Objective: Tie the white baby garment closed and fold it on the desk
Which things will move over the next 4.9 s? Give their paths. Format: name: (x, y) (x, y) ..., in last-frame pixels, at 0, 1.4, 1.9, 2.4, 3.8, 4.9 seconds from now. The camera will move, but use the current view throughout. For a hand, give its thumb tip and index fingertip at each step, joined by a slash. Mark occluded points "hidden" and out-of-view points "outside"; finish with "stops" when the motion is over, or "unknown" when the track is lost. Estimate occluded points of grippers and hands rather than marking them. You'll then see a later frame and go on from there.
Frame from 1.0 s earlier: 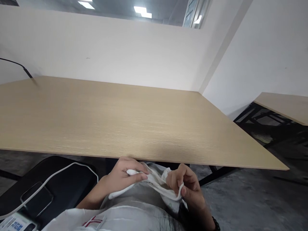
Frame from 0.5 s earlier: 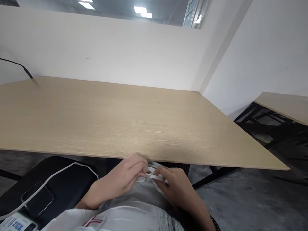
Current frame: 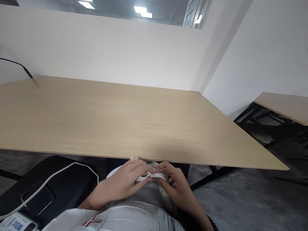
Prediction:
white patterned baby garment: (152, 178) (149, 183) (156, 192) (154, 164) (148, 139) (142, 139)
left hand: (151, 181)/(155, 176) (119, 173)/(122, 176) (134, 183)/(135, 183) (110, 125)/(102, 132) (146, 129)/(146, 124) (141, 125)/(138, 123)
right hand: (156, 179)/(155, 175) (179, 181)/(171, 178) (176, 185)/(175, 184) unknown

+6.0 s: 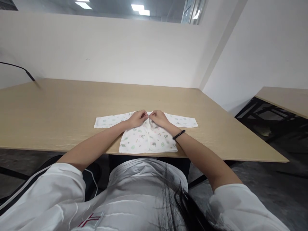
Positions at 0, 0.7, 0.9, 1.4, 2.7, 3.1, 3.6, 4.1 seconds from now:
left hand: (148, 118)/(146, 119) (146, 119)/(147, 119) (147, 119)/(147, 119) (148, 119)/(147, 118) (148, 119)/(148, 118) (147, 119)/(147, 121) (144, 121)/(144, 123) (149, 128)/(148, 128)
right hand: (150, 117)/(150, 119) (149, 120)/(149, 119) (148, 120)/(149, 119) (149, 119)/(148, 115) (151, 121)/(148, 115) (151, 121)/(150, 122) (147, 126)/(155, 124) (154, 126)/(156, 126)

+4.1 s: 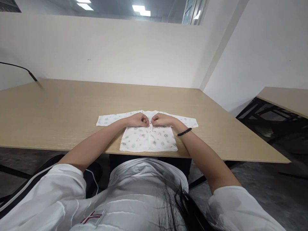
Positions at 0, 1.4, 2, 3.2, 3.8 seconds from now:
right hand: (155, 126)/(157, 127) (152, 126)/(155, 126) (152, 126)/(157, 125) (153, 133)/(155, 133) (152, 132)/(153, 132)

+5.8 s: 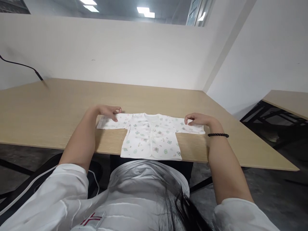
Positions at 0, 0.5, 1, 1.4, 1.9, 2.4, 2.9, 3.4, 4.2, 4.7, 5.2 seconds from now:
white patterned baby garment: (151, 135) (157, 106) (157, 127) (162, 132) (157, 132) (161, 131) (159, 130) (160, 132) (158, 138) (157, 133) (153, 134)
left hand: (118, 121)/(120, 115) (111, 101)/(110, 100) (110, 125)/(107, 125) (114, 125)/(105, 120) (109, 116)/(99, 112) (157, 148)/(152, 113) (146, 158)/(150, 136) (142, 160)/(148, 142) (133, 138)/(134, 140) (143, 142)/(141, 124) (135, 151)/(131, 131)
right hand: (189, 124)/(186, 123) (206, 108)/(207, 106) (209, 135)/(212, 137) (226, 128)/(232, 128) (189, 130)/(191, 126) (187, 137)/(187, 139) (168, 142)/(167, 140) (176, 156)/(175, 143) (188, 144)/(184, 142) (181, 137)/(182, 127) (179, 145)/(182, 136)

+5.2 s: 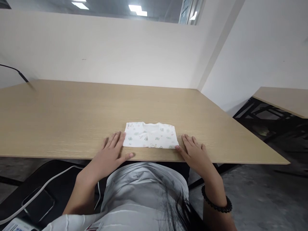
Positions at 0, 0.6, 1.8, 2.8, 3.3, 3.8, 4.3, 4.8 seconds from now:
white patterned baby garment: (150, 135) (150, 135) (149, 134) (151, 205) (147, 215) (151, 197) (154, 199) (152, 191)
left hand: (132, 155)/(127, 134) (130, 143)/(130, 132) (131, 145)/(129, 129) outside/(126, 212) (141, 202)/(151, 206) (152, 175)/(144, 176) (149, 189)/(153, 193) (154, 174)/(153, 173)
right hand: (176, 146)/(179, 136) (173, 134)/(173, 125) (163, 136)/(167, 125) outside/(187, 213) (155, 211)/(150, 208) (155, 176)/(152, 179) (161, 185)/(159, 177) (155, 169)/(153, 173)

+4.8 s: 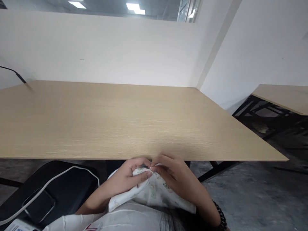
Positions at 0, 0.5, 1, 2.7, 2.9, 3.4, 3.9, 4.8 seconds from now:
white patterned baby garment: (151, 191) (149, 181) (152, 180) (149, 195) (151, 193) (160, 169) (162, 171) (146, 132)
left hand: (153, 173)/(153, 172) (143, 159)/(141, 161) (146, 172)/(152, 166) (135, 184)/(139, 181) (134, 188)/(136, 185) (119, 153)/(120, 158) (108, 138)/(98, 149) (114, 118)/(111, 114)
right hand: (154, 168)/(152, 172) (161, 175)/(162, 175) (165, 172)/(153, 170) (163, 184)/(158, 177) (170, 184)/(171, 180) (193, 134)/(194, 137) (218, 141)/(231, 148) (173, 115)/(174, 115)

